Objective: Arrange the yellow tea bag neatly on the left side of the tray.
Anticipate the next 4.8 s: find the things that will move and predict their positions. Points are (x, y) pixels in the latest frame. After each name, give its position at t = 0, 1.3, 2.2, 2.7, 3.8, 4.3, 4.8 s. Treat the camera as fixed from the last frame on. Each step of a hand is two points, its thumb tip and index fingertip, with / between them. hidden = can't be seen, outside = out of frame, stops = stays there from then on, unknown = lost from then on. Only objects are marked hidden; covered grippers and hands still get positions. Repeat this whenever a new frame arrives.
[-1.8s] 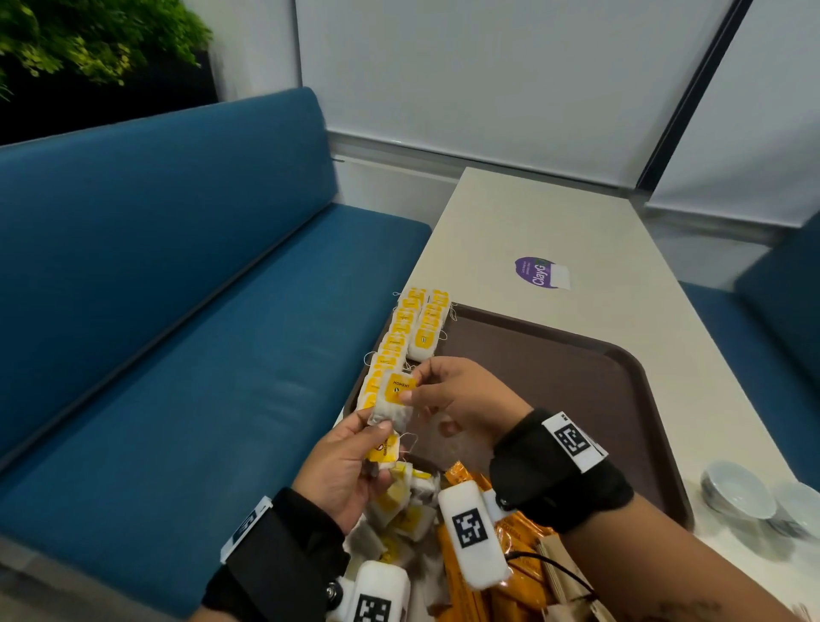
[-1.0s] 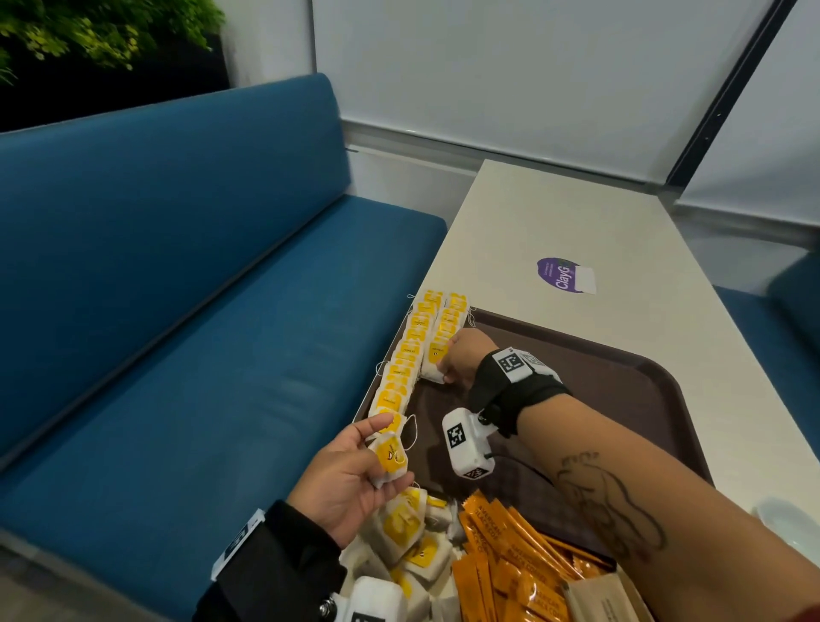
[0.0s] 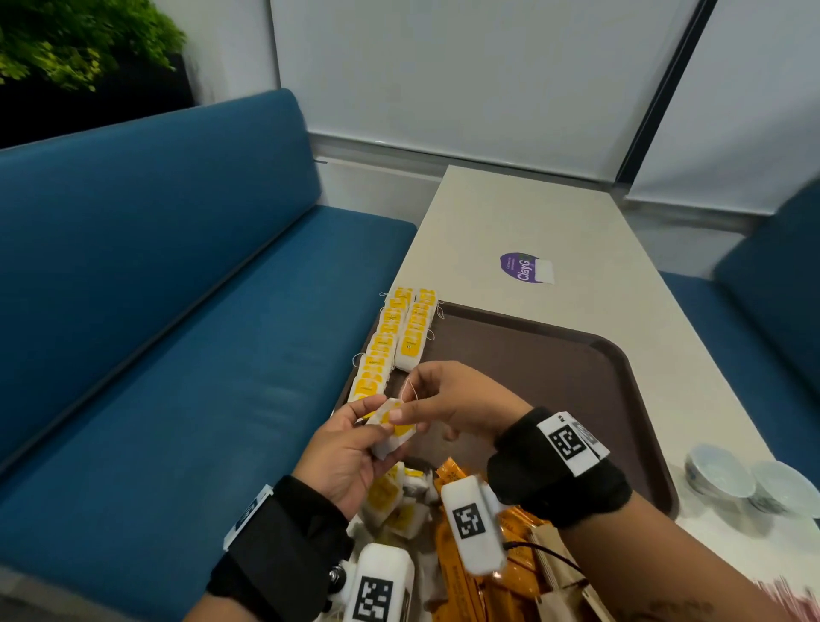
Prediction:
yellow-tagged tea bag: (391, 427) (414, 362) (405, 371) stops
yellow-tagged tea bag: hidden hidden hidden hidden hidden (421, 485) (392, 441)
small bunch of tea bags: hidden hidden hidden hidden hidden (346, 547) (300, 511)
left hand: (394, 423)/(395, 397) (345, 436)/(344, 412) (361, 513)/(340, 442) outside/(359, 495) (407, 563)/(392, 524) (373, 533)/(367, 516) (311, 447)/(337, 419)
right hand: (384, 411)/(399, 404) (418, 367)/(425, 371) (387, 496)/(371, 428) (385, 597)/(366, 514) (427, 541)/(419, 538) (424, 480)/(431, 479) (404, 423)/(415, 427)

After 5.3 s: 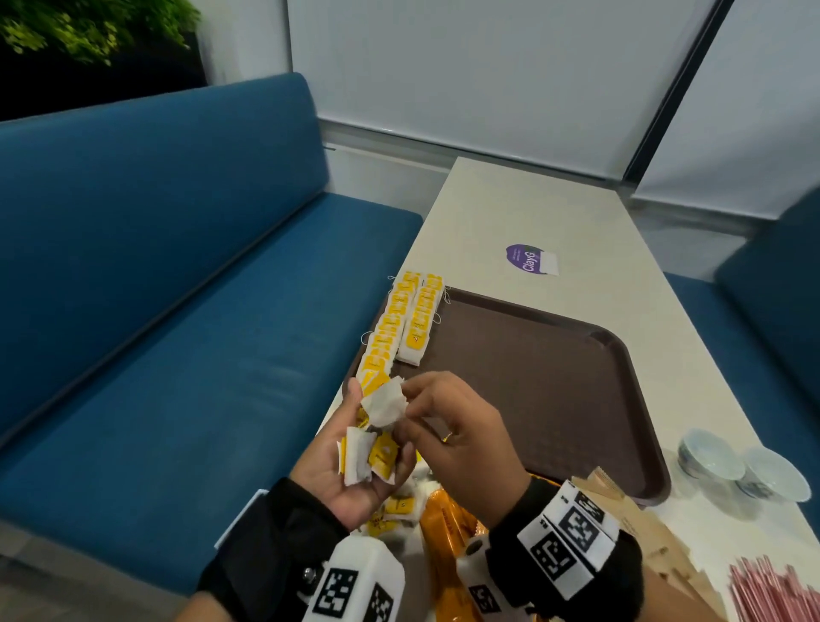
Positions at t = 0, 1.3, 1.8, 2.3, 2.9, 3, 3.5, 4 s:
yellow-tagged tea bag: (384, 403) (429, 337) (409, 354) (435, 346) (430, 365) (428, 364) (409, 354) (408, 351)
small bunch of tea bags: (366, 455) (361, 418) (354, 439) (364, 440) (359, 449) (358, 447) (362, 446) (367, 441)
left hand: (361, 376)/(411, 392) (388, 390)/(390, 384) (374, 389)/(382, 402) (380, 393)/(396, 403) (375, 404)/(392, 412) (376, 401)/(392, 410) (379, 401)/(396, 410) (377, 389)/(399, 397)
right hand: (402, 416)/(408, 414) (440, 325)/(443, 331) (414, 340)/(416, 343) (425, 322)/(432, 314) (430, 371)/(432, 363) (428, 365)/(433, 361) (409, 328)/(416, 320) (397, 336)/(413, 336)

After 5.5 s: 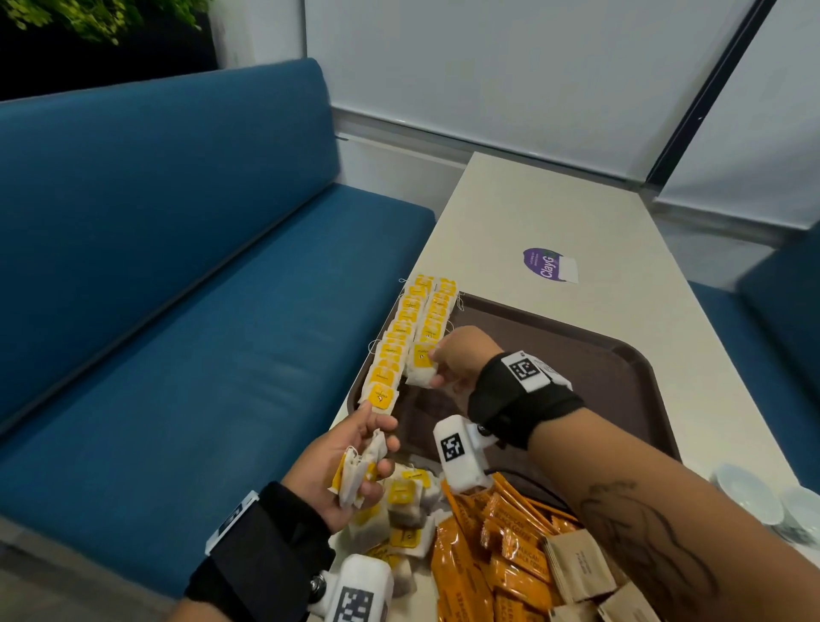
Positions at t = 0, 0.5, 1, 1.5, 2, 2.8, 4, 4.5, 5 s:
small bunch of tea bags: (357, 469) (355, 469) (370, 469) (373, 478) (367, 472) hidden hidden hidden hidden
yellow-tagged tea bag: hidden hidden hidden (383, 475) (383, 461) (421, 369) (417, 378) (414, 379) hidden
yellow-tagged tea bag: hidden hidden hidden hidden hidden (357, 452) (373, 436) (398, 419) (403, 389)
left hand: (372, 401)/(398, 425) (368, 403)/(393, 425) (358, 384)/(406, 415) (370, 397)/(415, 416) (380, 397)/(413, 415) (360, 450)/(381, 416) (377, 449)/(387, 404) (380, 417)/(384, 406) (392, 410)/(396, 399)
right hand: (430, 355)/(433, 354) (428, 366)/(428, 373) (378, 428)/(382, 416) (386, 467)/(375, 447) (375, 472)/(378, 446) (416, 354)/(428, 356) (416, 359)/(426, 357) (404, 414)/(407, 410) (410, 369)/(417, 373)

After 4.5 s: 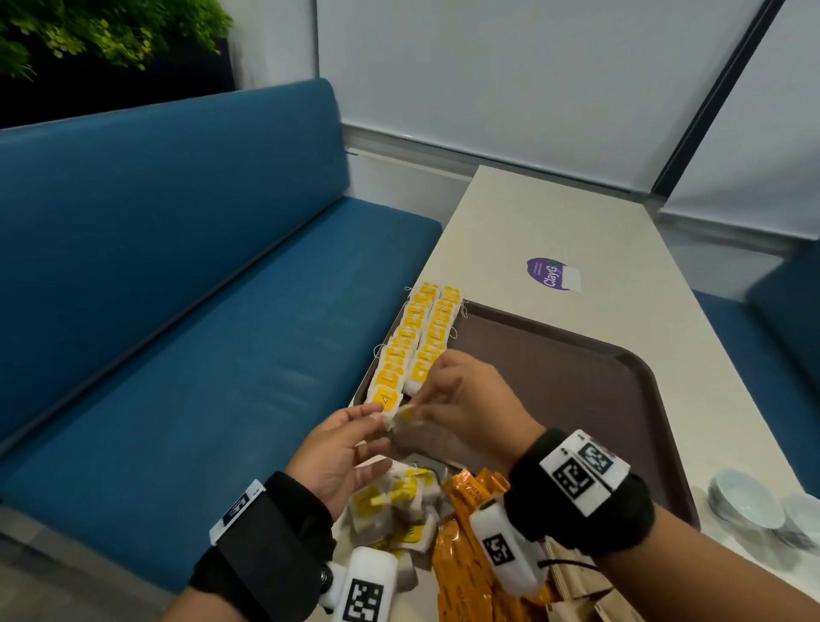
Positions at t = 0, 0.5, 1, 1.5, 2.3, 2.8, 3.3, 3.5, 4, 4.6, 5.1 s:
yellow-tagged tea bag: (401, 418) (406, 389) (417, 392) stops
yellow-tagged tea bag: hidden hidden hidden hidden hidden hidden hidden hidden (470, 422) (467, 427) (474, 439)
small bunch of tea bags: hidden hidden hidden (399, 520) (409, 524) (419, 516) (409, 495) (415, 524) (403, 487) (389, 470) (399, 473)
pile of orange sachets: (471, 551) (471, 551) (471, 551) (471, 551) (471, 551) outside (455, 612) (445, 610) (468, 559) stops
left hand: (384, 416)/(387, 405) (395, 408)/(399, 398) (373, 423)/(373, 405) (387, 443)/(374, 407) (410, 566)/(404, 457) (409, 526)/(419, 482) (408, 526)/(421, 477) (416, 523)/(412, 491) (404, 481)/(400, 477) (395, 467)/(402, 449) (402, 470)/(410, 452)
right hand: (407, 413)/(409, 408) (413, 370)/(419, 373) (416, 368)/(425, 367) (416, 377)/(436, 369) (449, 501)/(423, 468) (449, 501)/(430, 480) (431, 489)/(431, 467) (433, 477)/(431, 464) (470, 416)/(472, 420) (475, 450)/(453, 432) (472, 425)/(464, 399)

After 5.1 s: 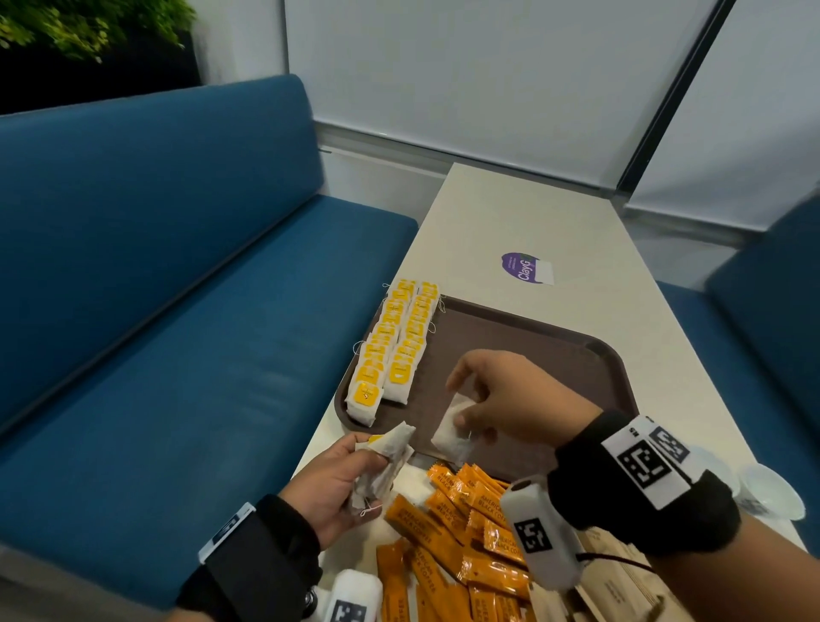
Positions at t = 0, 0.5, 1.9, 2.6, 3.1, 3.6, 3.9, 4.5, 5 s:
yellow-tagged tea bag: (455, 428) (435, 431) (393, 387) hidden hidden (392, 370) stops
small bunch of tea bags: (382, 467) (397, 474) (356, 457) (369, 446) (367, 456) (369, 451) (367, 460) (346, 445) (332, 456)
yellow-tagged tea bag: hidden hidden hidden hidden (369, 413) (374, 418) (388, 402) (393, 423) (419, 374)
left hand: (386, 464)/(393, 446) (406, 470)/(415, 454) (364, 453)/(370, 435) (374, 441)/(391, 416) (390, 458)/(384, 440) (390, 451)/(388, 431) (377, 417)/(382, 431) (372, 423)/(368, 428) (358, 428)/(356, 426)
right hand: (452, 415)/(444, 391) (452, 402)/(427, 417) (398, 409)/(400, 387) (397, 411)/(369, 382) (369, 406)/(379, 406) (376, 432)/(374, 411) (396, 403)/(380, 388) (387, 432)/(374, 382) (415, 357)/(422, 361)

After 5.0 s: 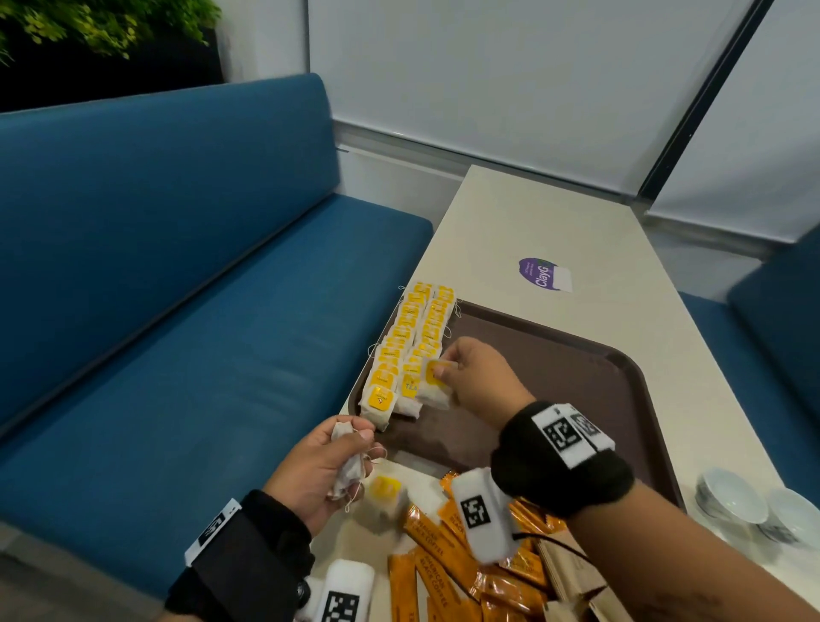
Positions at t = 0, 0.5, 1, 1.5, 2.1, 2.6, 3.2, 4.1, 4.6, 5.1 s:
small bunch of tea bags: (346, 462) (335, 464) (332, 466) (320, 470) (331, 462) (340, 462) (358, 459) (357, 479) (347, 475) (347, 474)
yellow-tagged tea bag: (436, 381) (406, 404) (408, 399) (408, 399) hidden hidden hidden hidden hidden hidden
yellow-tagged tea bag: (383, 498) (383, 498) (383, 498) (379, 497) (407, 416) (407, 410) hidden hidden (406, 422) hidden
yellow-tagged tea bag: hidden hidden hidden hidden hidden hidden (368, 433) (389, 428) (394, 392) (376, 406)
left hand: (372, 433)/(371, 432) (360, 434)/(357, 438) (355, 437)/(357, 438) (342, 440)/(343, 439) (349, 431)/(356, 423) (357, 436)/(363, 421) (378, 446)/(387, 407) (393, 441)/(393, 435) (373, 442)/(372, 426) (369, 441)/(369, 417)
right hand: (432, 363)/(439, 367) (414, 399)/(417, 393) (380, 479)/(386, 450) (386, 480)/(379, 470) (411, 405)/(410, 409) (417, 405)/(422, 418) (378, 419)/(384, 416) (411, 416)/(399, 413) (402, 401)/(405, 389) (387, 407)/(384, 385)

